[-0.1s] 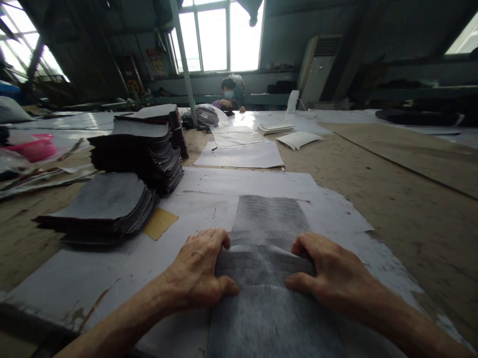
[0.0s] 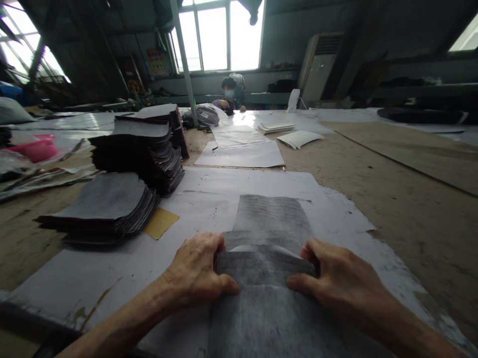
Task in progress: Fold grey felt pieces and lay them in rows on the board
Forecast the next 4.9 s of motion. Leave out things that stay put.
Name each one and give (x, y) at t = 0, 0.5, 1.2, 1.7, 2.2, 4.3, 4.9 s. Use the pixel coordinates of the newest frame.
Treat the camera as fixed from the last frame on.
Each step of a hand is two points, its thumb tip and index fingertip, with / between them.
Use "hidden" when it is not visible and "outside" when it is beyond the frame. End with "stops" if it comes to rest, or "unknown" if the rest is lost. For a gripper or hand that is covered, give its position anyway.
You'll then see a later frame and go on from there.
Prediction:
fanned bunch of grey felt pieces: (267, 296) (265, 290) (262, 292) (266, 298) (266, 295) (272, 317) (270, 318)
left hand: (236, 284)/(223, 259) (224, 257)/(210, 271) (222, 259)/(223, 243) (228, 263)/(221, 262) (228, 262)/(212, 272) (227, 277)/(208, 287) (224, 274)/(220, 266)
right hand: (296, 274)/(306, 267) (300, 263)/(315, 284) (306, 265)/(310, 248) (299, 268)/(305, 263) (300, 265)/(304, 258) (302, 275)/(317, 292) (304, 278)/(311, 276)

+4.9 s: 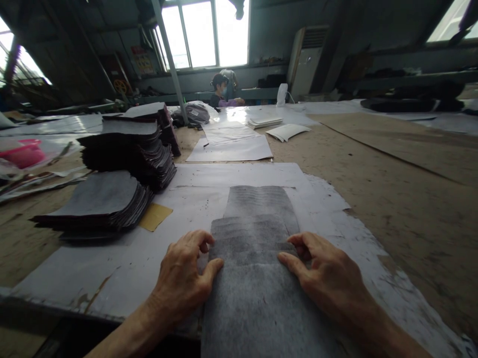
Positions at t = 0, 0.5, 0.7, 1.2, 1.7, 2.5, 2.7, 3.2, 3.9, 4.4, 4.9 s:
fanned bunch of grey felt pieces: (255, 286) (257, 290) (255, 290) (256, 288) (258, 286) (256, 283) (254, 274) (251, 264) (253, 269) (254, 272) (256, 271)
left hand: (214, 255)/(211, 248) (214, 282)/(211, 274) (216, 273)/(204, 282) (214, 266)/(205, 280) (216, 266)/(204, 281) (213, 268)/(203, 281) (214, 267)/(206, 272) (211, 263)/(207, 248) (210, 267)/(212, 234) (212, 265)/(218, 237) (212, 265)/(218, 239)
right hand: (286, 251)/(291, 249) (291, 273)/(293, 265) (292, 266)/(299, 276) (293, 262)/(300, 276) (294, 266)/(302, 270) (294, 260)/(300, 265) (295, 263)/(301, 260) (287, 253)/(294, 238) (285, 234)/(285, 220) (279, 229)/(282, 229) (286, 226)/(291, 225)

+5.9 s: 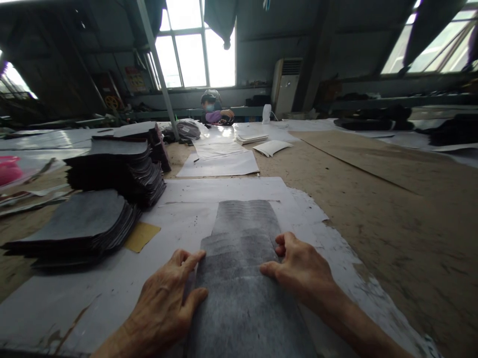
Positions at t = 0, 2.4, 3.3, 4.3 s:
fanned bunch of grey felt pieces: (240, 295) outside outside outside
right hand: (267, 263)/(274, 246) outside unknown

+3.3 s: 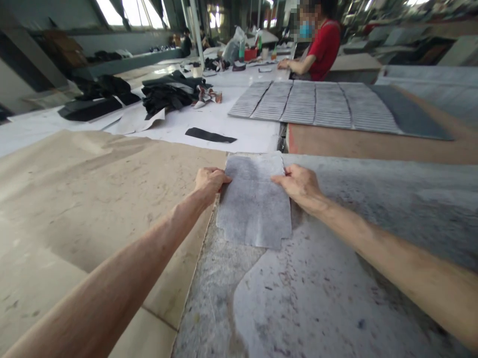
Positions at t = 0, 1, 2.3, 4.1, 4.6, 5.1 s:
fanned bunch of grey felt pieces: (254, 199) (250, 182) (253, 182) (152, 240) hidden hidden
left hand: (228, 172)/(225, 174) (228, 162)/(224, 163) (263, 189)/(259, 171) (73, 318)/(108, 272) unknown
right hand: (272, 179)/(278, 180) (269, 161)/(275, 163) (269, 160)/(274, 163) unknown

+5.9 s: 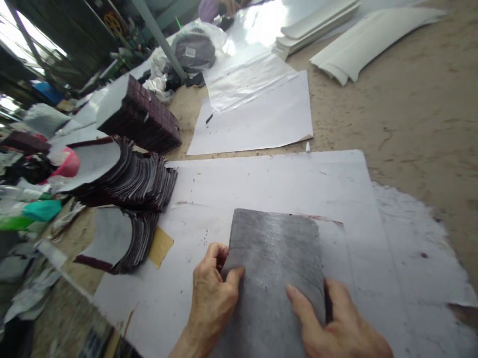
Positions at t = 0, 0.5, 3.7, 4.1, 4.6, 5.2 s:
fanned bunch of grey felt pieces: (272, 285) (287, 296) (311, 285) (305, 285) (307, 281) (307, 279)
left hand: (239, 266)/(233, 262) (259, 263)/(262, 256) (267, 249)/(279, 230) (282, 230)/(284, 218) (284, 232)/(278, 218) (272, 220)/(268, 224)
right hand: (297, 284)/(308, 284) (340, 294)/(329, 284) unknown

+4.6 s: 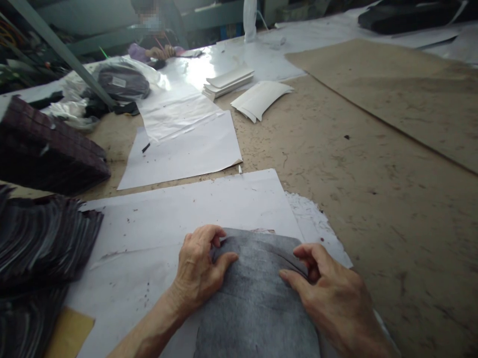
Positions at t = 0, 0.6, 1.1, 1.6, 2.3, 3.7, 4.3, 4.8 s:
fanned bunch of grey felt pieces: (258, 296) (258, 294) (257, 300) (256, 324) (265, 332) (262, 341) (259, 331) (258, 337)
left hand: (232, 252)/(225, 239) (220, 243)/(217, 248) (218, 244)/(217, 249) (217, 264)/(219, 239) (271, 344)/(267, 292) (241, 314)/(227, 288) (216, 297)/(200, 318) (214, 298)/(203, 303)
right hand: (289, 263)/(297, 257) (293, 253)/(297, 265) (293, 253)/(300, 269) (312, 266)/(312, 251) (278, 272)/(278, 276) (288, 305)/(298, 320) (303, 328)/(318, 355) (305, 328)/(319, 338)

